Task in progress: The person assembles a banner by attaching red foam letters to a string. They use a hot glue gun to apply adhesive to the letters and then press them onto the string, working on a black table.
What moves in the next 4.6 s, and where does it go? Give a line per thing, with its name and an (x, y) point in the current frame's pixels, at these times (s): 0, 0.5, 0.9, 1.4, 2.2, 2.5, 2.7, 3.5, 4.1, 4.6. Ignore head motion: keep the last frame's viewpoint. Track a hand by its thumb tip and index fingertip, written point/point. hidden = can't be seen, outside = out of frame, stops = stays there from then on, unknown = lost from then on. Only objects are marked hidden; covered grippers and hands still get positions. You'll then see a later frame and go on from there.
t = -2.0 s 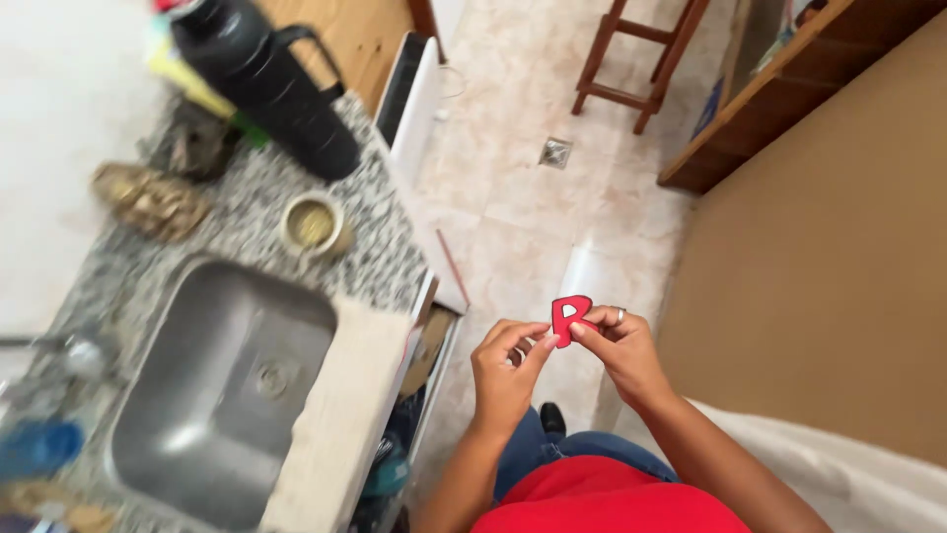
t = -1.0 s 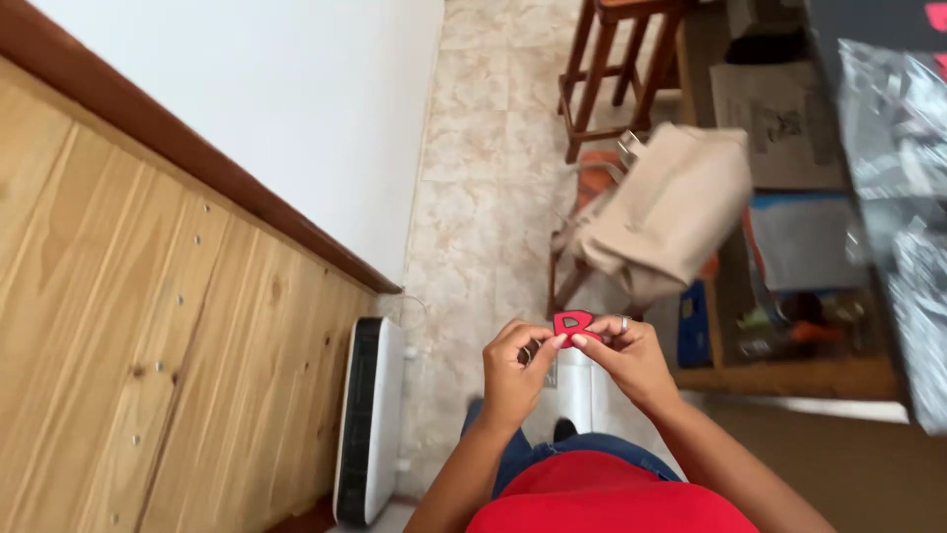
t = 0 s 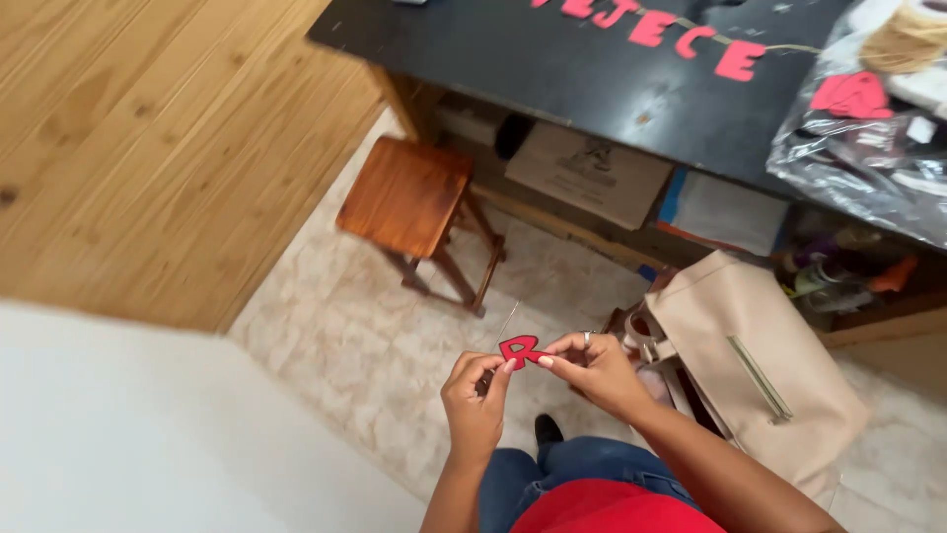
red foam letter R: (521, 351) (575, 167) (692, 111) (757, 53) (791, 60) (794, 68) (795, 69) (795, 74) (798, 62) (791, 77)
left hand: (511, 359)/(512, 365) (565, 166)/(559, 170) (678, 95)/(671, 97) (739, 46)/(738, 45) outside/(811, 0) outside/(805, 2) outside/(803, 3) (798, 5)/(805, 7) (798, 34)/(803, 41) (823, 14)/(835, 14)
right hand: (541, 360)/(542, 362) (589, 207)/(602, 193) (682, 139)/(686, 139) (754, 80)/(757, 85) (785, 77)/(782, 80) (789, 84)/(789, 88) (791, 85)/(790, 89) (792, 90)/(790, 96) stops

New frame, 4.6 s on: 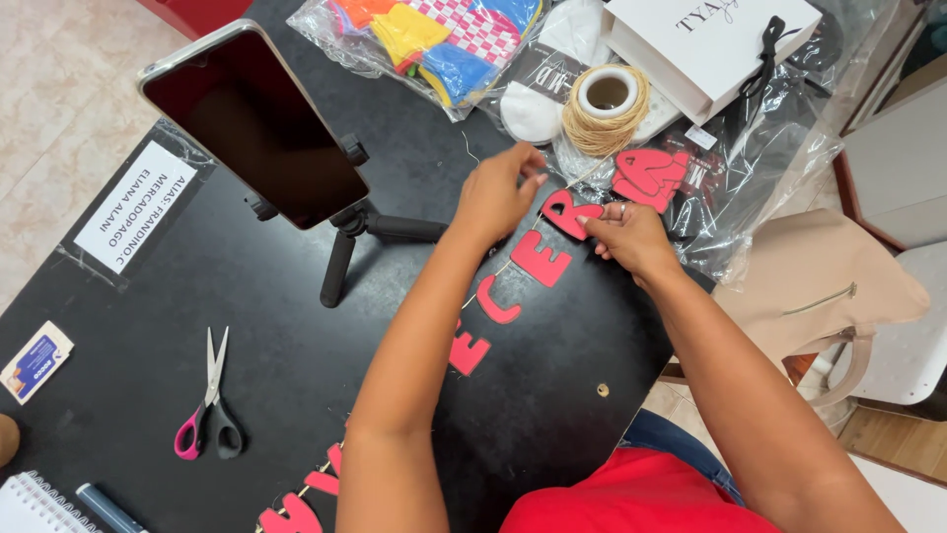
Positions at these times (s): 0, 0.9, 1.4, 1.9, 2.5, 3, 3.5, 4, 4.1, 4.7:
left hand: (543, 185)/(542, 171) (532, 244)/(545, 214) (530, 246)/(552, 209) (540, 242)/(532, 210) (540, 242)/(539, 212) (575, 252)/(557, 201) (576, 254)/(555, 201) (569, 262)/(546, 208) stops
right hand: (586, 224)/(589, 227) (581, 227)/(587, 226) (595, 217)/(583, 206) (590, 227)/(558, 207) (589, 228)/(557, 208) (613, 202)/(576, 185) (607, 202)/(571, 188) (601, 206)/(561, 196) stops

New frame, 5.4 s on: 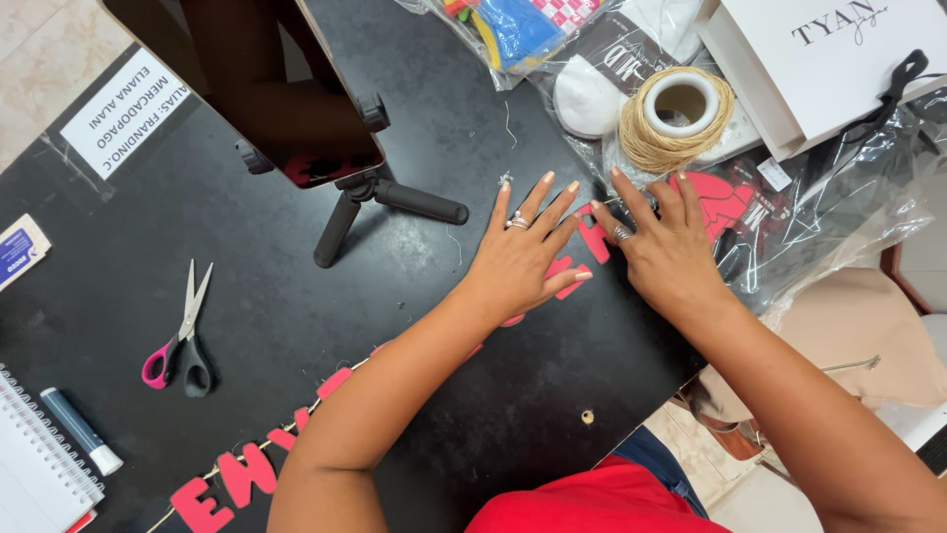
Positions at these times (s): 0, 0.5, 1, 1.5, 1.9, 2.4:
left hand: (590, 278)/(579, 215) (580, 267)/(573, 203) (490, 389)/(473, 396) (515, 426)/(499, 438) (509, 427)/(511, 449) (522, 433)/(517, 425)
right hand: (627, 230)/(596, 207) (664, 234)/(622, 205) (666, 226)/(663, 220) (666, 217)/(684, 223) (678, 256)/(684, 260) (646, 280)/(652, 278)

